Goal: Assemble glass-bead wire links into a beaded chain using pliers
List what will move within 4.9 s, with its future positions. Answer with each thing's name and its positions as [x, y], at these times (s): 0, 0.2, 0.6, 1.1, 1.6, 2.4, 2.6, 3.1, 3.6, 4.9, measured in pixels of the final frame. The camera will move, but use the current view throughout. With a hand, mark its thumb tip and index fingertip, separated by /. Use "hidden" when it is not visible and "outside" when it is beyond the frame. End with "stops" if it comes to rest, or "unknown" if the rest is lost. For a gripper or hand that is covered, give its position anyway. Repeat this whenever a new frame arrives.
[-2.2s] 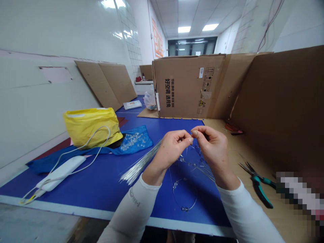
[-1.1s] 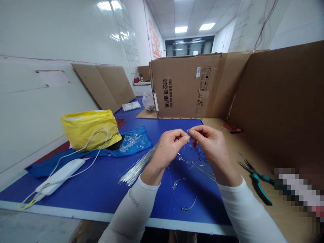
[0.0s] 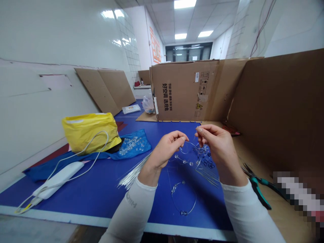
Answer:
left hand: [188, 138]/[189, 141] [188, 139]/[189, 142] [189, 139]/[190, 143] [190, 141]/[189, 142] [191, 140]/[188, 144] [192, 141]/[186, 146] [192, 142]/[185, 146] [194, 143]/[188, 146] [192, 143]/[190, 141] [195, 145]/[193, 145]
right hand: [196, 129]/[197, 131] [194, 129]/[194, 132] [193, 130]/[193, 133] [194, 129]/[194, 132] [189, 134]/[189, 137] [187, 137]/[187, 140] [187, 138]/[188, 141] [189, 139]/[190, 143] [193, 137]/[193, 139] [192, 139]/[192, 142]

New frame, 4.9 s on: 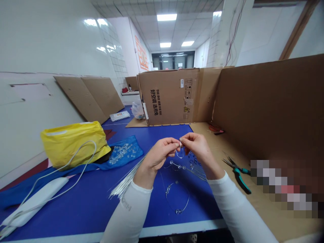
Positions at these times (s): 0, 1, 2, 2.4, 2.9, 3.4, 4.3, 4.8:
green-handled needle-nose pliers: [237, 170] [237, 170] [237, 170] [239, 170] [240, 171] [217, 147] [217, 148] [195, 141]
looped silver wire link: [180, 149] [186, 153] [186, 155] [185, 151] [184, 152] [188, 155] [187, 154] [190, 155]
left hand: [183, 145]/[182, 145] [189, 148]/[186, 150] [190, 150]/[187, 152] [187, 148]/[186, 149] [187, 147]/[185, 150] [191, 151]/[189, 153] [190, 149]/[188, 151] [193, 153]/[189, 155]
right hand: [180, 139]/[181, 143] [187, 140]/[186, 144] [189, 141]/[187, 145] [235, 174]/[237, 164] [240, 176]/[240, 172] [212, 153]/[211, 146] [213, 151]/[212, 149] [191, 146]/[191, 143]

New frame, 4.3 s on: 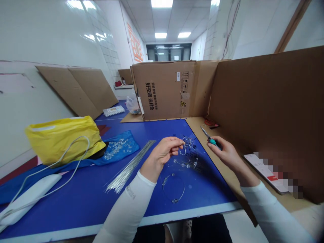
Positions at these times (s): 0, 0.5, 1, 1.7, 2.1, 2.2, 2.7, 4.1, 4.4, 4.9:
green-handled needle-nose pliers: [212, 141] [191, 134] [193, 132] [205, 155] [205, 156] [204, 157] [204, 157] [204, 157] [205, 157] [211, 162]
looped silver wire link: [183, 147] [186, 148] [187, 151] [182, 149] [183, 151] [183, 152] [183, 152] [184, 152] [185, 151] [189, 156]
left hand: [186, 143]/[183, 145] [189, 146]/[184, 148] [191, 147]/[186, 149] [183, 146]/[181, 147] [183, 147]/[183, 149] [183, 147]/[183, 148] [183, 147]/[183, 149] [184, 148]/[183, 149] [184, 149]/[184, 150] [187, 154]/[189, 159]
right hand: [207, 144]/[207, 142] [187, 140]/[186, 137] [186, 138]/[187, 136] [204, 158]/[204, 151] [207, 160]/[208, 155] [207, 160]/[207, 155] [208, 160]/[207, 156] [213, 160]/[208, 157] [208, 161]/[211, 160] [210, 167]/[210, 162]

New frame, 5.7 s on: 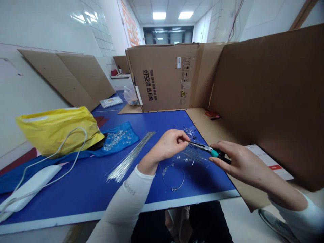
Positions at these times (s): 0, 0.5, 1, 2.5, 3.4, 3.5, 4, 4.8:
green-handled needle-nose pliers: [214, 153] [218, 152] [212, 151] [213, 151] [224, 150] [228, 152] stops
looped silver wire link: [188, 143] [189, 142] [189, 143] [189, 141] [182, 136] [181, 136] [180, 132] [181, 135]
left hand: [186, 143]/[189, 144] [188, 144]/[189, 143] [189, 145]/[189, 143] [189, 145]/[189, 143] [184, 134]/[181, 134] [184, 133]/[181, 133] [183, 130]/[179, 130] [184, 133]/[181, 133]
right hand: [210, 158]/[208, 150] [212, 157]/[210, 150] [210, 156]/[208, 148] [208, 156]/[207, 151] [220, 151]/[220, 148] [216, 151]/[214, 147] [195, 146]/[192, 141] [195, 142]/[190, 140]

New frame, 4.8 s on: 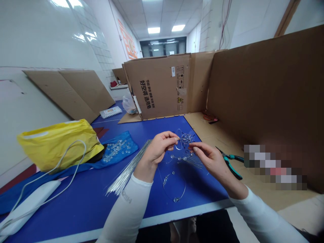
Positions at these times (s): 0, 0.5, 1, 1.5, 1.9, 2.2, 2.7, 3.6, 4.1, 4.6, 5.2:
looped silver wire link: [179, 142] [181, 143] [182, 146] [184, 147] [183, 147] [183, 147] [183, 147] [183, 147] [183, 147] [182, 148] [180, 144]
left hand: [182, 140]/[178, 140] [183, 142]/[180, 142] [187, 145]/[183, 145] [187, 145]/[183, 146] [187, 146]/[184, 146] [187, 146]/[184, 146] [188, 146]/[184, 146] [187, 147]/[184, 147] [186, 146]/[183, 146] [185, 147]/[183, 147] [181, 143]/[180, 143]
right hand: [193, 148]/[189, 146] [193, 143]/[188, 142] [187, 138]/[186, 141] [187, 139]/[187, 142] [187, 139]/[187, 143] [187, 139]/[187, 143] [187, 139]/[187, 143] [186, 139]/[186, 142] [186, 139]/[187, 143] [186, 140]/[185, 143] [185, 141]/[184, 140]

